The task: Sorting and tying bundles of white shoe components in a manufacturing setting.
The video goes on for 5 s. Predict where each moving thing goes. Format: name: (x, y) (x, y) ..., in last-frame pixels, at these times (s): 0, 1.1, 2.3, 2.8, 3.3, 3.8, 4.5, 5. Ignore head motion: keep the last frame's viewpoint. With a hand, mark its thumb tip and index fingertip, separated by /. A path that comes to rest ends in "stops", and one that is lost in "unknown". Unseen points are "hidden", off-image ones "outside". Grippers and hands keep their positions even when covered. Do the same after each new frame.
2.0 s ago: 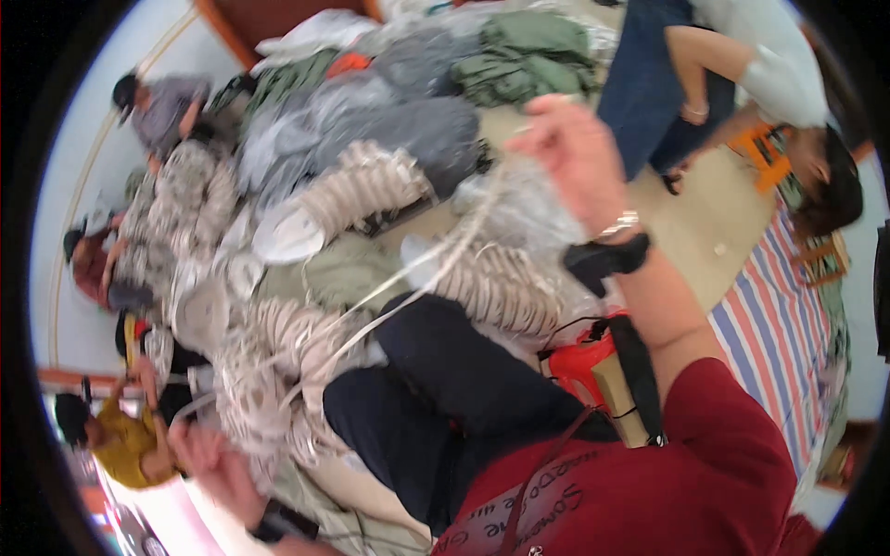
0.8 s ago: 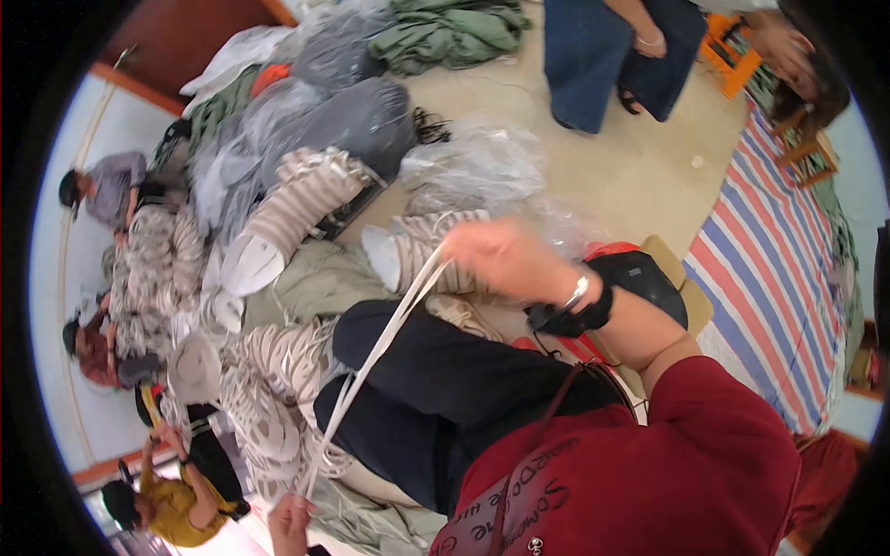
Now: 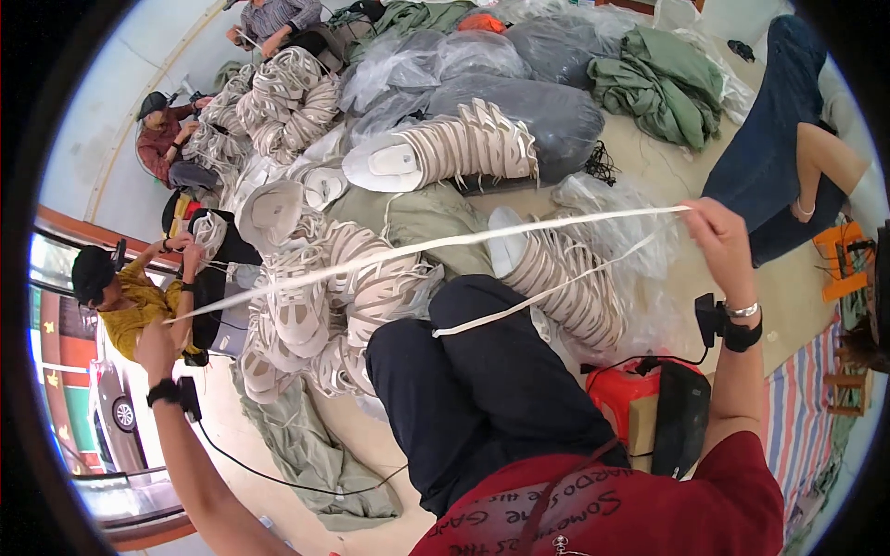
white shoelace: (466, 239) (450, 279) (508, 244) hidden hidden hidden (499, 262) (509, 262)
left hand: (162, 316)/(158, 317) (302, 268)/(285, 277) (493, 255)/(506, 247) (508, 254)/(509, 215) (531, 260)/(530, 236) (537, 259)/(536, 237) (507, 269)/(508, 257) (510, 271)/(517, 250)
right hand: (688, 211)/(684, 207) (538, 292)/(536, 309) (497, 258)/(506, 292) (482, 270)/(483, 284) (493, 270)/(490, 291) (512, 269)/(510, 293) (522, 263)/(522, 291) (523, 272)/(518, 291)

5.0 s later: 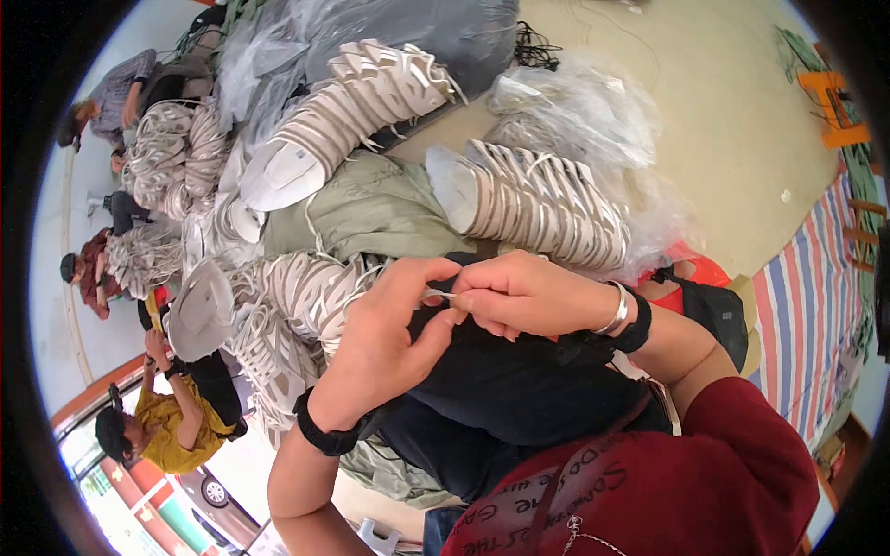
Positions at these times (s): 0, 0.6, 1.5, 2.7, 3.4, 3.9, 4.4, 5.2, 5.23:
white shoelace: (441, 295) hidden hidden (340, 252) (354, 218) (421, 199) (465, 224) (515, 230) (515, 229)
left hand: (447, 308)/(446, 273) (470, 301)/(459, 290) (438, 307)/(426, 298) (331, 265)/(327, 264) (338, 232)/(341, 237) (397, 204)/(399, 211) (449, 223)/(445, 228) (502, 233)/(501, 237) (504, 229)/(502, 233)
right hand: (464, 304)/(469, 324) (490, 284)/(500, 305) (500, 248)/(486, 242) (583, 224)/(585, 228) (612, 247)/(613, 253) (629, 267)/(630, 258) (617, 260)/(612, 262) (605, 251)/(591, 251) (609, 250)/(594, 248)

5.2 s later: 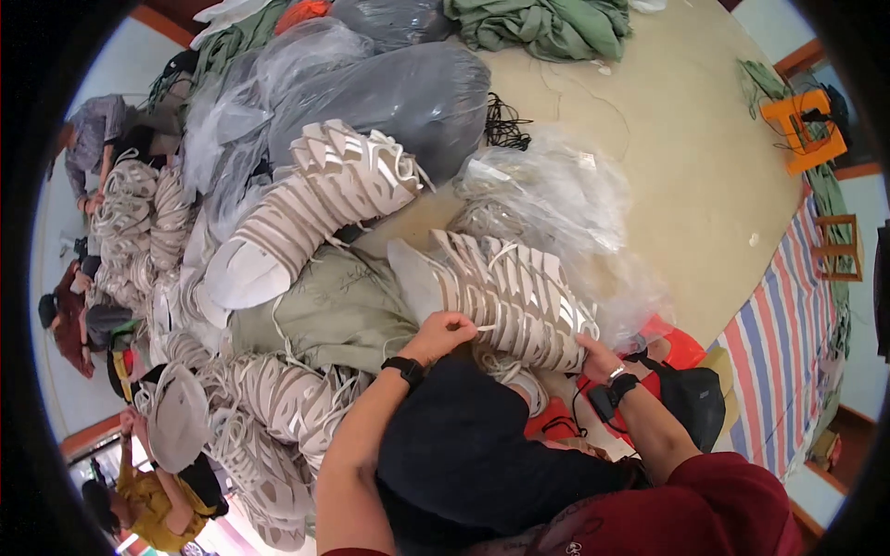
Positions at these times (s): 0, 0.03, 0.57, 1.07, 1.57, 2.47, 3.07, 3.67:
white shoelace: (485, 328) (486, 329) (450, 414) outside outside hidden hidden (371, 511)
nested stack of beige and white shoe uppers: (501, 299) (500, 300) (445, 245) (319, 519) (353, 495) (356, 472) (345, 443) (319, 423)
left hand: (472, 332)/(471, 335) (474, 331)/(472, 333) (415, 421)/(407, 407) outside outside (353, 552)/(339, 539) (364, 532)/(337, 508) (302, 512)/(288, 485)
right hand: (575, 336)/(561, 335) (579, 335)/(564, 332) (651, 288)/(619, 264) (474, 520)/(424, 462) (500, 474)/(434, 441) unknown

